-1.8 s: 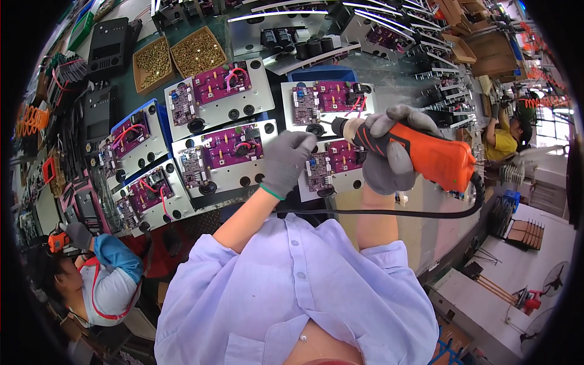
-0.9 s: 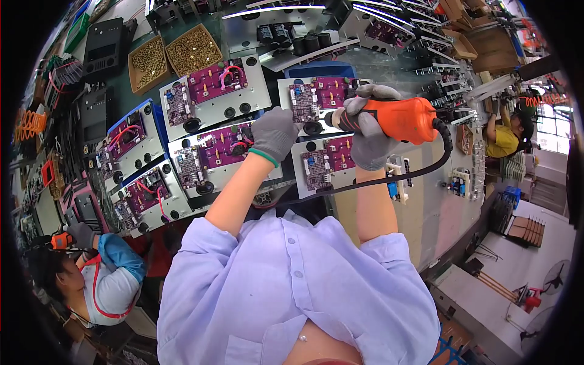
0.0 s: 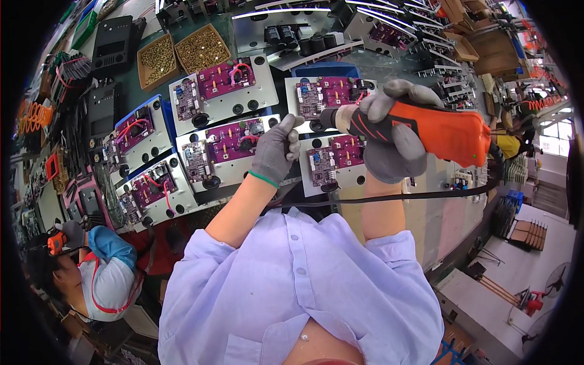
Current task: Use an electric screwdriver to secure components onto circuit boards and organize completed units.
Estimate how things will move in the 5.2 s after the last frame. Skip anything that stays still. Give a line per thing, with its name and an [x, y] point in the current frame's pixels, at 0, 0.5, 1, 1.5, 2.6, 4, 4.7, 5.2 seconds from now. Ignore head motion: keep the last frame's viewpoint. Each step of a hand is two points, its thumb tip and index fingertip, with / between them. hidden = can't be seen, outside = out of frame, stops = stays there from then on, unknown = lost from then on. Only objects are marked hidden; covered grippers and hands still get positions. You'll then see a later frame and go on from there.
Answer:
orange electric screwdriver: [418, 130] [406, 149] [388, 147] [407, 160] [374, 102] [400, 140] [374, 57] [364, 47]
left hand: [287, 117]/[302, 122] [282, 124]/[302, 127] [276, 121]/[299, 127] [278, 124]/[298, 131] [285, 139]/[298, 142] [290, 120]/[307, 125] [291, 144]/[304, 141] [285, 139]/[300, 147]
right hand: [401, 134]/[413, 84] [396, 160]/[413, 108] [377, 157]/[393, 106] [397, 167]/[421, 115] [343, 106]/[351, 74] [384, 144]/[400, 89] [350, 56]/[357, 36] [337, 48]/[345, 30]

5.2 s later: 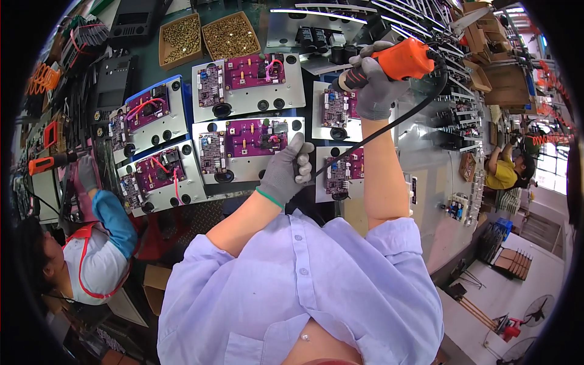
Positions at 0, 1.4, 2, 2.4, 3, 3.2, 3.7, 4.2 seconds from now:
orange electric screwdriver: [391, 65] [410, 179] [400, 160] [397, 171] [388, 151] [411, 154] [416, 192] [418, 201]
left hand: [297, 138]/[311, 148] [322, 176]/[315, 156] [310, 180]/[307, 135] [310, 181]/[307, 138] [307, 178]/[304, 135] [301, 155]/[297, 127] [295, 139]/[305, 145] [297, 141]/[309, 149]
right hand: [365, 61]/[376, 45] [385, 171]/[408, 145] [375, 152]/[394, 129] [371, 162]/[394, 140] [363, 143]/[379, 121] [383, 153]/[395, 118] [408, 201]/[434, 155] [407, 209]/[436, 168]

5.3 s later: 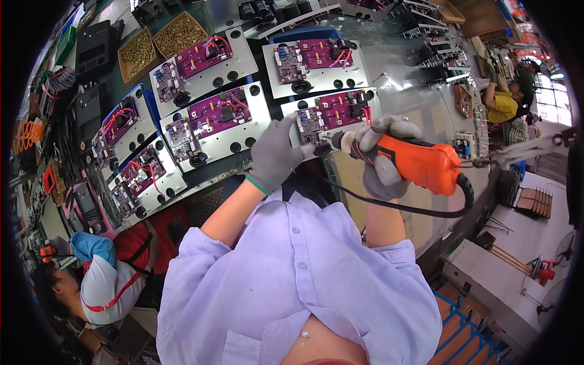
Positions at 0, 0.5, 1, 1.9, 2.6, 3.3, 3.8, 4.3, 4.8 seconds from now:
orange electric screwdriver: [405, 158] [399, 154] [397, 167] [411, 144] [412, 140] [413, 148] [415, 151] [414, 134] [390, 106]
left hand: [313, 144]/[293, 121] [311, 151]/[296, 108] [315, 153]/[300, 113] [303, 124]/[282, 102] [281, 120]/[297, 130] [286, 119]/[301, 128] [287, 118]/[301, 128] [292, 129]/[308, 133] [321, 147]/[319, 151]
right hand: [383, 163]/[400, 125] [374, 158]/[388, 125] [370, 163]/[386, 144] [381, 146]/[398, 108] [406, 158]/[422, 96] [400, 162]/[418, 108] [412, 171]/[432, 114] [398, 143]/[416, 97] [363, 107]/[380, 76]

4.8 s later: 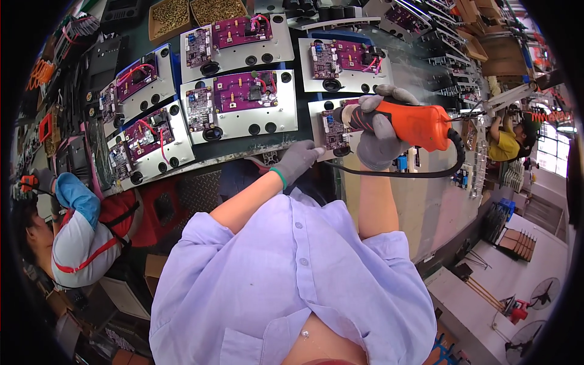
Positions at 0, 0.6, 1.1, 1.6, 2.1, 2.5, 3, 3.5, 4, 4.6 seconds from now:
orange electric screwdriver: [401, 122] [397, 113] [432, 171] [427, 197] [438, 183] [440, 170] [427, 177] [406, 168] [397, 162] [392, 163]
left hand: [321, 150]/[318, 153] [318, 149]/[312, 151] [213, 25]/[214, 22] [205, 25]/[207, 25] outside [289, 105]/[300, 124] [294, 112]/[308, 122] [303, 128]/[309, 149] [318, 147]/[314, 153] [318, 145]/[314, 154]
right hand: [376, 117]/[397, 92] [367, 113]/[385, 82] [416, 180]/[438, 141] [410, 207]/[436, 171] [426, 191]/[456, 156] [447, 191]/[472, 133] [426, 196]/[458, 148] [381, 167]/[404, 133] [372, 156]/[398, 132] [365, 155]/[388, 133]

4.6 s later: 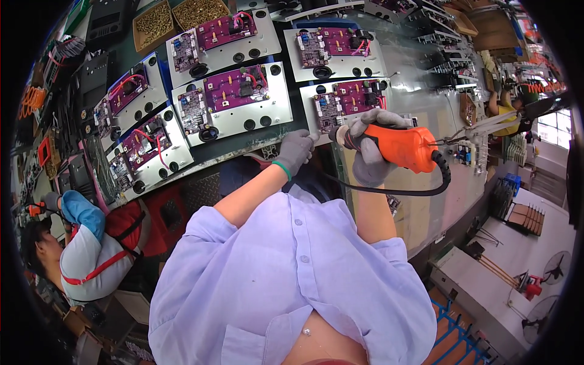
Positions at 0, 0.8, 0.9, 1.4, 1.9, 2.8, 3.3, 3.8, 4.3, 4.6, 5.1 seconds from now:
orange electric screwdriver: [391, 145] [363, 24] outside outside outside outside outside outside outside stops
left hand: [318, 135]/[314, 144] [294, 128]/[296, 127] [278, 129]/[282, 126] [220, 148]/[226, 140] [203, 152]/[209, 145] [190, 141]/[198, 136] [196, 131]/[206, 127] [193, 133]/[203, 130] [197, 128]/[207, 130] [212, 115]/[221, 118] [226, 98]/[232, 100]
right hand: [363, 139]/[384, 115] [326, 28]/outside outside outside outside outside [281, 5]/outside [277, 26]/[289, 11] [302, 147]/[310, 139] [275, 191]/[284, 186] [317, 148]/[333, 150]

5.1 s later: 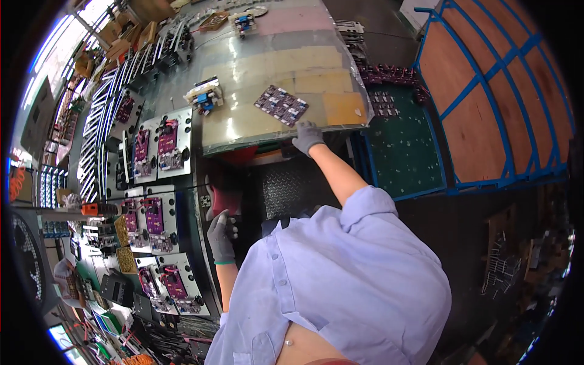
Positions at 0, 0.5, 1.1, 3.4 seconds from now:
flat panel of small purple circuit boards: [281, 105] [298, 102] [315, 81] hidden
left hand: [222, 215]/[227, 211] [247, 196]/[253, 195] [271, 155]/[274, 155] [384, 176]/[385, 173]
right hand: [293, 140]/[298, 125] [281, 155]/[279, 147] [300, 156]/[310, 151] [304, 247]/[297, 246]

